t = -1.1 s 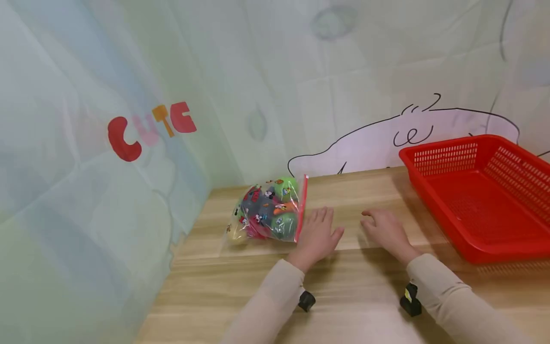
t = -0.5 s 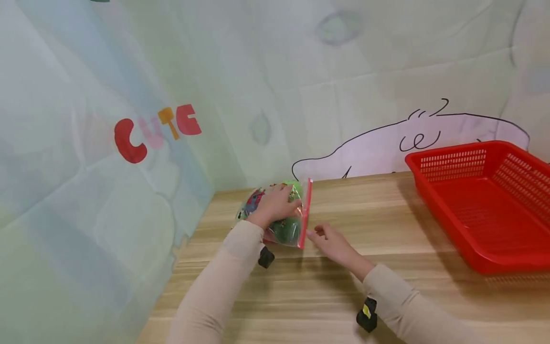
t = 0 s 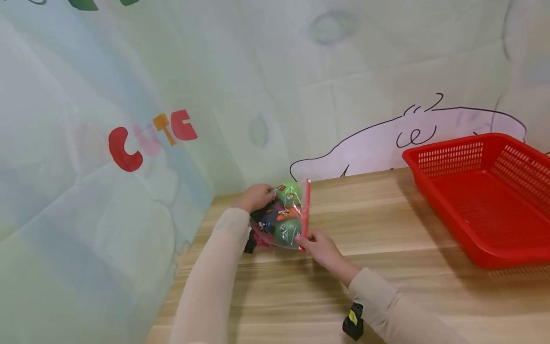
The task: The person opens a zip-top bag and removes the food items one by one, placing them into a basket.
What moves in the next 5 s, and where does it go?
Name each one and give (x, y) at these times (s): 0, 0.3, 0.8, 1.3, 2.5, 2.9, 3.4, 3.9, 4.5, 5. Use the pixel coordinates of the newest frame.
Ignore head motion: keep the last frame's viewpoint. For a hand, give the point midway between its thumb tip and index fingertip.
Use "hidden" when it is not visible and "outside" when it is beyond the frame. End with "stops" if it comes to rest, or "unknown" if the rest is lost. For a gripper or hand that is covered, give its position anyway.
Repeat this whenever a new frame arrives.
clear zip-top bag with red zipper: (278, 217) (279, 216) (276, 232) (283, 250) (296, 249) (298, 251) (298, 253) (298, 253) (300, 248) (301, 245)
light green toy cabbage: (289, 194) (288, 194) (292, 200) (300, 216) stops
orange toy carrot: (289, 213) (287, 215) (292, 224) (304, 238) stops
dark green round toy fruit: (288, 231) (289, 231) (296, 242) (309, 261) stops
left hand: (266, 194) (263, 193) (261, 201) (266, 218) (300, 194) stops
right hand: (289, 240) (292, 237) (306, 244) (321, 265) (308, 196) (305, 199) (306, 199) (305, 199) (307, 207) (312, 216)

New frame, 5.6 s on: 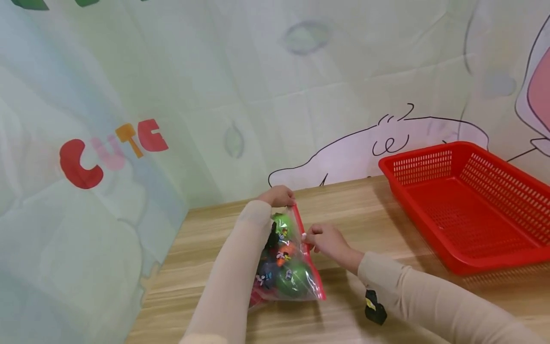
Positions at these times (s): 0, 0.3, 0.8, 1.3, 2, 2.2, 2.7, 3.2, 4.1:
clear zip-top bag with red zipper: (282, 262) (281, 261) (282, 262) (283, 262) (282, 262) (282, 262) (277, 262) (271, 268) (269, 267)
left hand: (283, 204) (285, 203) (281, 203) (281, 203) (281, 202) (281, 202) (284, 198) (297, 230) (282, 224)
right hand: (294, 238) (296, 243) (299, 251) (302, 264) (310, 292) (308, 292) (308, 289) (317, 287) (304, 247)

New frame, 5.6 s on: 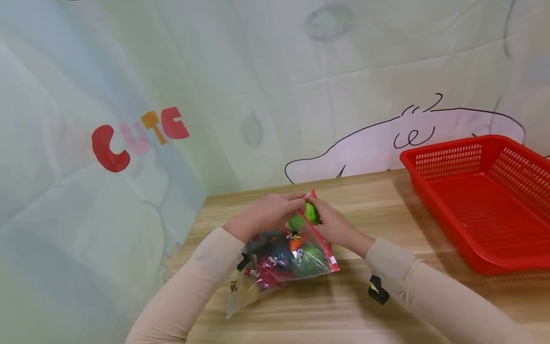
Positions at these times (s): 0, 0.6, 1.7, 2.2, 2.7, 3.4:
light green toy cabbage: (308, 213) (342, 212) (460, 169) hidden hidden (439, 183)
right hand: (293, 212) (331, 211) (440, 168) unknown

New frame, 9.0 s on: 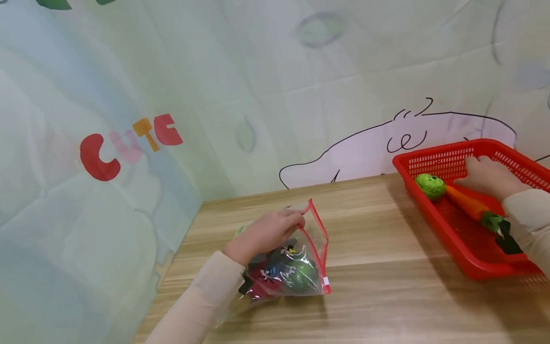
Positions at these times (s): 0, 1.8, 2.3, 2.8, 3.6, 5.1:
dark purple toy eggplant: hidden hidden (283, 254) (294, 245) (355, 196) hidden

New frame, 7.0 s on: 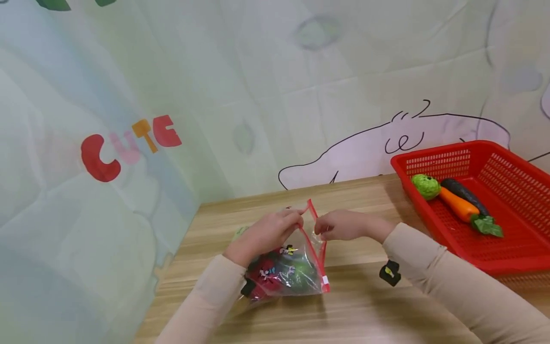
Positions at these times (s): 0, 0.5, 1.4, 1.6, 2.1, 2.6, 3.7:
dark green round toy fruit: (298, 275) (296, 276) (302, 253) (307, 248) (331, 230) (369, 197) hidden
right hand: (307, 238) (290, 268) (288, 244) (292, 243) (313, 230) (349, 196) unknown

